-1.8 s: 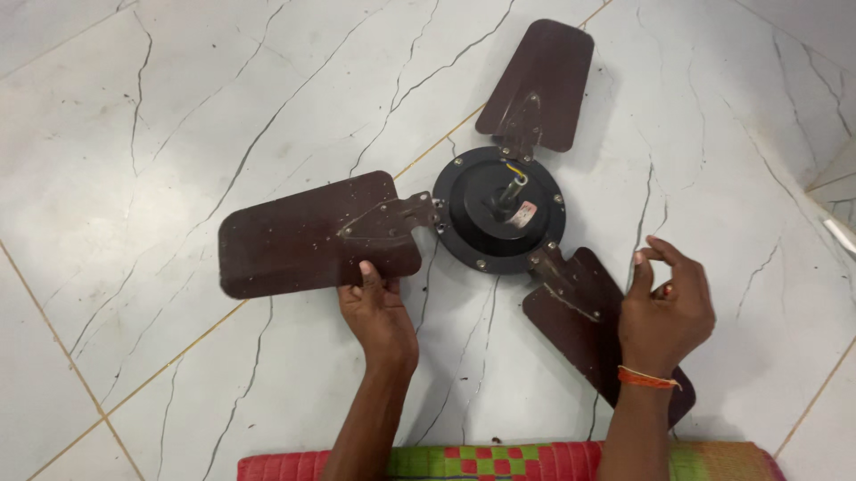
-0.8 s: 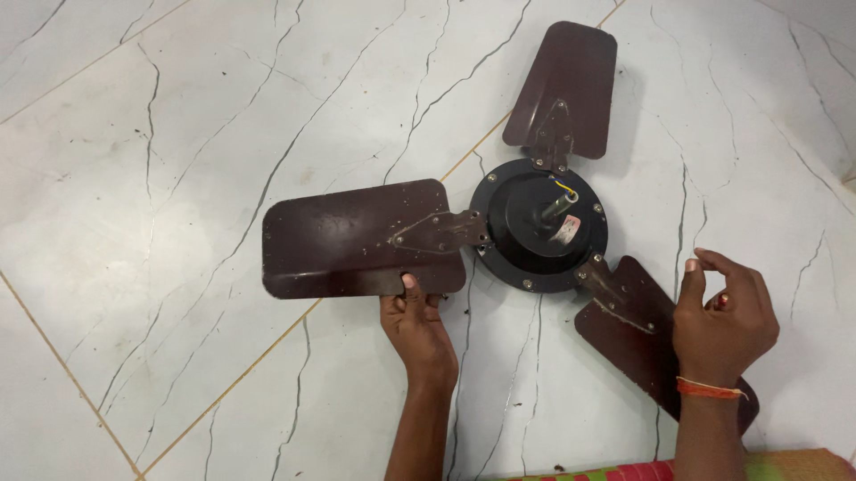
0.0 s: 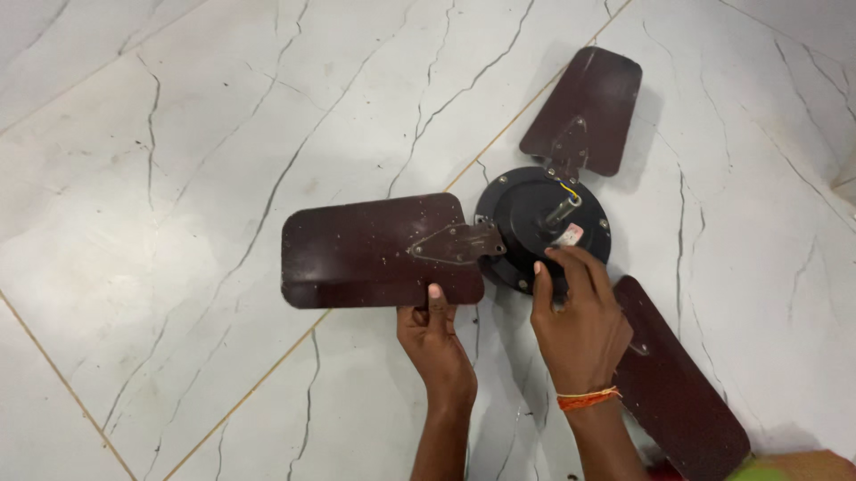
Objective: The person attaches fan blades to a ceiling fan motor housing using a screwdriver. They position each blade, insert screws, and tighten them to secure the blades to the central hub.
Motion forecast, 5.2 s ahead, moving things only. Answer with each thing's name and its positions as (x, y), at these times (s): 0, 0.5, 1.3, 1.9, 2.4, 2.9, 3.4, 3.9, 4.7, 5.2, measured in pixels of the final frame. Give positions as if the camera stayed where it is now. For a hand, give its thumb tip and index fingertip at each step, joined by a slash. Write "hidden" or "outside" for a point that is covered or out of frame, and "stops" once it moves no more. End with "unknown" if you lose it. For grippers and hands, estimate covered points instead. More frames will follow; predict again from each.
dark brown fan blade: (387, 251) (379, 252) (385, 262) (386, 258) (386, 258) (383, 256) (366, 252) stops
screwdriver with red cap: (669, 348) (626, 370) (544, 318) (514, 343) (490, 363) (486, 361) (501, 303) hidden hidden hidden
left hand: (432, 288)/(443, 291) (425, 282)/(433, 303) (428, 282)/(426, 270) (423, 282)/(422, 268) (422, 284)/(424, 277) (426, 282)/(424, 283) (408, 281)/(406, 288) (409, 282)/(409, 287) (408, 283)/(410, 282) (408, 282)/(407, 275)
right hand: (542, 268)/(551, 256) (552, 277)/(558, 260) (517, 283)/(525, 274) (485, 280)/(470, 288) (473, 282)/(465, 279) (470, 279)/(458, 277) (472, 277)/(471, 272) (459, 303)/(466, 295) stops

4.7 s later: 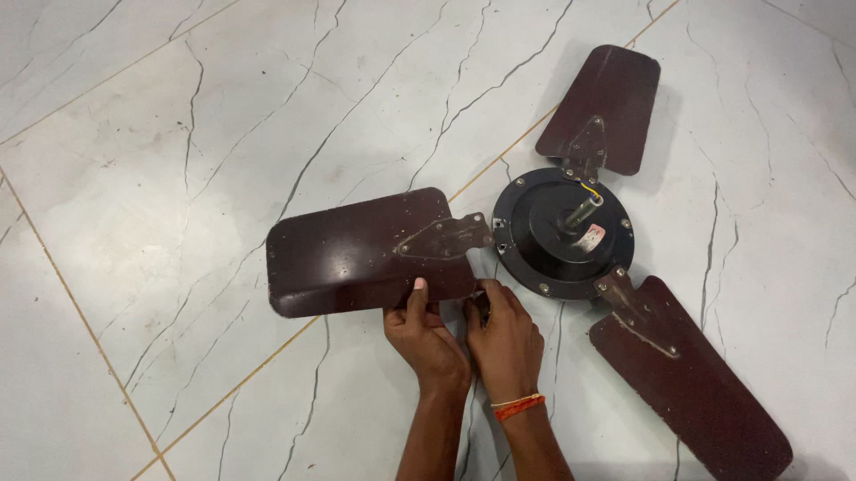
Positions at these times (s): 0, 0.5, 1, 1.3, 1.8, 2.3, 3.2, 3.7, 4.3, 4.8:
dark brown fan blade: (374, 254) (377, 250) (391, 247) (400, 248) (397, 251) (385, 250) (392, 246) stops
screwdriver with red cap: hidden hidden (560, 310) (557, 313) (541, 310) hidden hidden (583, 317) hidden hidden
small silver screw: hidden hidden (523, 268) (523, 268) (513, 256) (498, 246) (503, 251) (507, 260) (512, 264) hidden
left hand: (419, 279)/(421, 279) (419, 279)/(418, 272) (427, 287)/(426, 278) (436, 291)/(433, 306) (428, 284)/(430, 272) (416, 277)/(417, 266) (421, 275)/(427, 265) (423, 279)/(427, 269) (427, 279)/(430, 270) (428, 279)/(435, 277)
right hand: (473, 305)/(480, 294) (472, 302)/(476, 291) (520, 274)/(531, 263) (522, 274)/(529, 266) (510, 274)/(513, 256) (517, 279)/(533, 256) (525, 284)/(537, 275) (550, 274)/(556, 273) (512, 283)/(523, 263) (503, 282)/(510, 276)

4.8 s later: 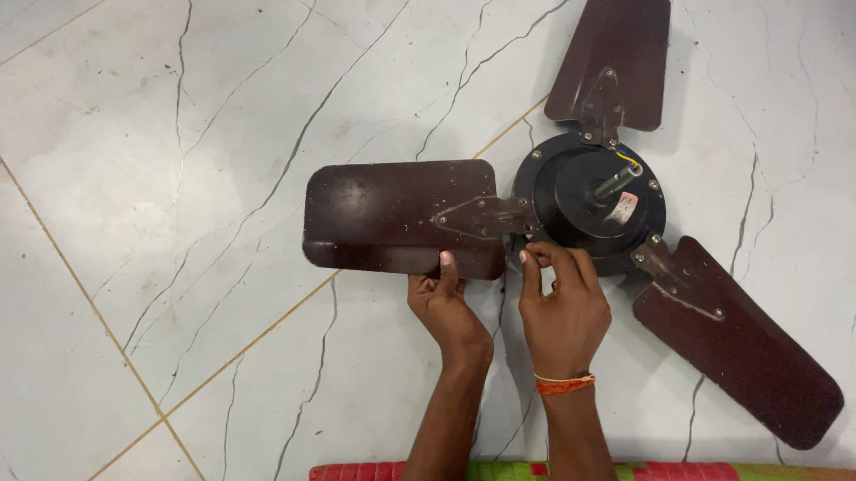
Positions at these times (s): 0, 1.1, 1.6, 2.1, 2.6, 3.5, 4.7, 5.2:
dark brown fan blade: (409, 218) (335, 219) (369, 209) (383, 212) (396, 207) (434, 208) (407, 213) (382, 208)
left hand: (446, 248)/(452, 247) (373, 250)/(376, 243) (399, 244)/(406, 234) (413, 248)/(418, 239) (424, 237)/(432, 239) (463, 239)/(468, 235) (438, 240)/(440, 233) (420, 241)/(422, 238)
right hand: (525, 253)/(532, 247) (442, 315)/(433, 268) (448, 311)/(446, 283) (447, 315)/(447, 294) (446, 317)/(453, 310) (438, 307)/(454, 301) (454, 304)/(465, 296) (475, 270)/(482, 264)

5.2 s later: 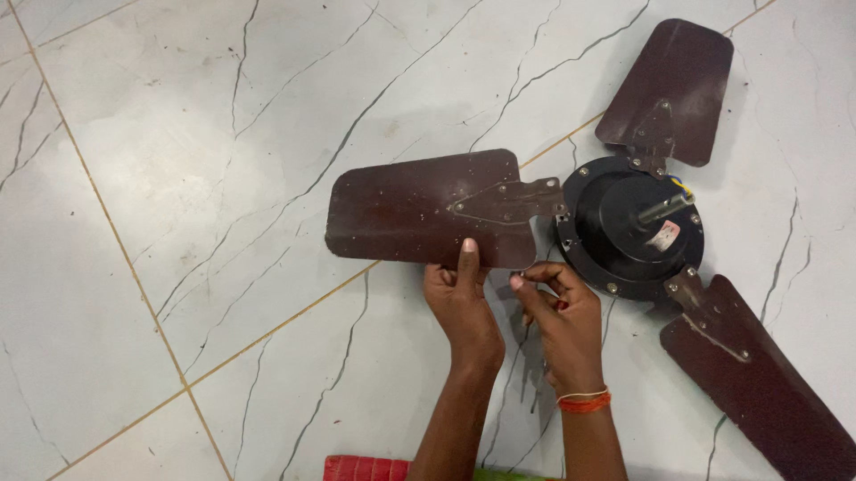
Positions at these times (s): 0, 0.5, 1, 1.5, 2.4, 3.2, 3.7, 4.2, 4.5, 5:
dark brown fan blade: (436, 210) (460, 213) (462, 213) (465, 213) (472, 211) (463, 213) (472, 219) (479, 219) (501, 206) (491, 242)
screwdriver with red cap: hidden (624, 315) (613, 312) (607, 316) (618, 319) (588, 343) (569, 358) (573, 354) (583, 348) (593, 354)
small silver screw: (519, 273) (601, 258) (589, 258) (581, 259) (593, 258) (585, 252) (587, 257) hidden hidden hidden
left hand: (469, 246)/(469, 243) (485, 252)/(487, 259) (491, 253)/(492, 265) (489, 252)/(498, 254) (492, 252)/(499, 267) (486, 257)/(491, 254) (488, 255)/(492, 248) (495, 253)/(491, 234) (512, 272)/(436, 225) (511, 285)/(559, 234)
right hand: (517, 282)/(523, 277) (597, 262)/(609, 260) (587, 265)/(599, 256) (583, 268)/(590, 258) (593, 269)/(607, 256) (581, 266)/(591, 251) (588, 264)/(590, 255) (595, 265)/(578, 255) (617, 264)/(599, 256) (610, 266)/(597, 251)

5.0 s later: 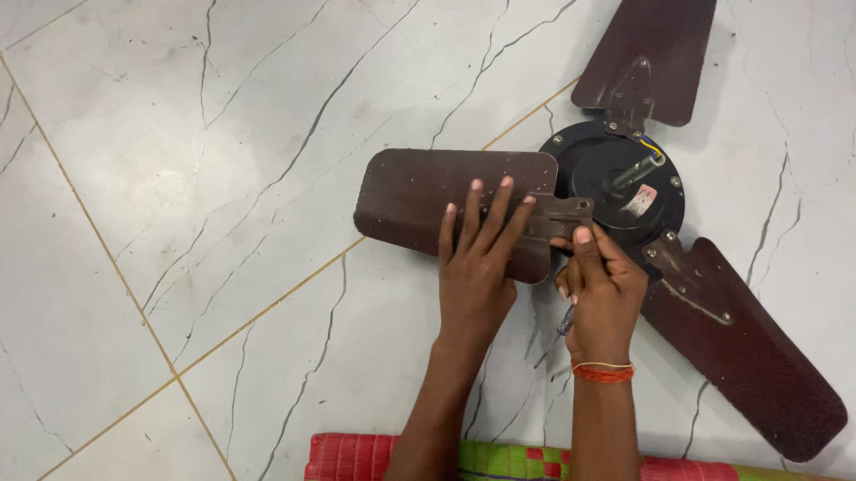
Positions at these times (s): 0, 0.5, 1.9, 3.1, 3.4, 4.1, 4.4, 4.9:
dark brown fan blade: (461, 212) (442, 208) (423, 208) (427, 201) (425, 204) (431, 203) (431, 203) (440, 206)
screwdriver with red cap: (568, 318) (559, 324) (595, 289) (586, 261) (581, 256) (583, 261) (581, 264) (590, 247)
left hand: (486, 255)/(529, 199) (493, 235)/(513, 204) (485, 225)/(498, 190) (486, 218)/(501, 187) (491, 218)/(502, 187) (490, 217)/(504, 186) (491, 220)/(505, 187) (496, 227)/(517, 193)
right hand: (582, 228)/(571, 214) (557, 235)/(538, 226) (584, 260)/(584, 258) (607, 248)/(579, 211) (610, 243)/(594, 202) (603, 236)/(587, 202) (605, 238)/(586, 204) (620, 236)/(618, 201)

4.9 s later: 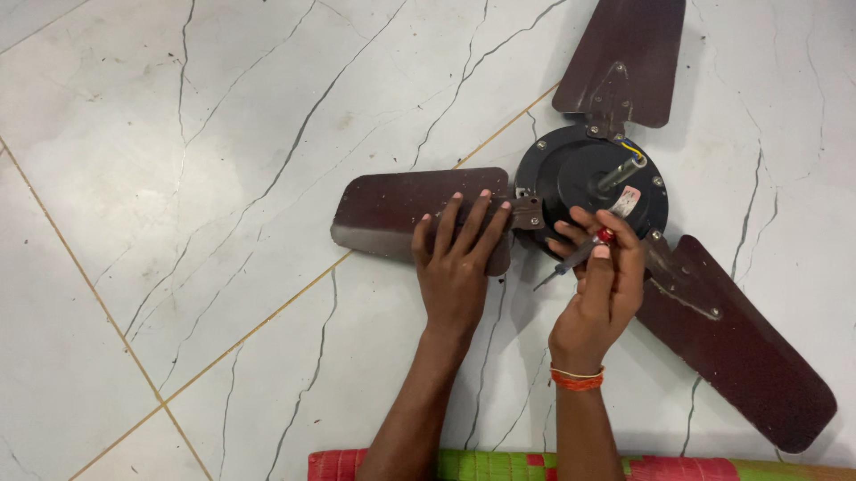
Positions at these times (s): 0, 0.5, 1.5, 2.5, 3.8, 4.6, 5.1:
left hand: (484, 238)/(503, 204) (488, 271)/(502, 197) (527, 272)/(500, 202) (511, 279)/(508, 209) (509, 288)/(504, 205) (521, 280)/(508, 206) (520, 257)/(503, 204)

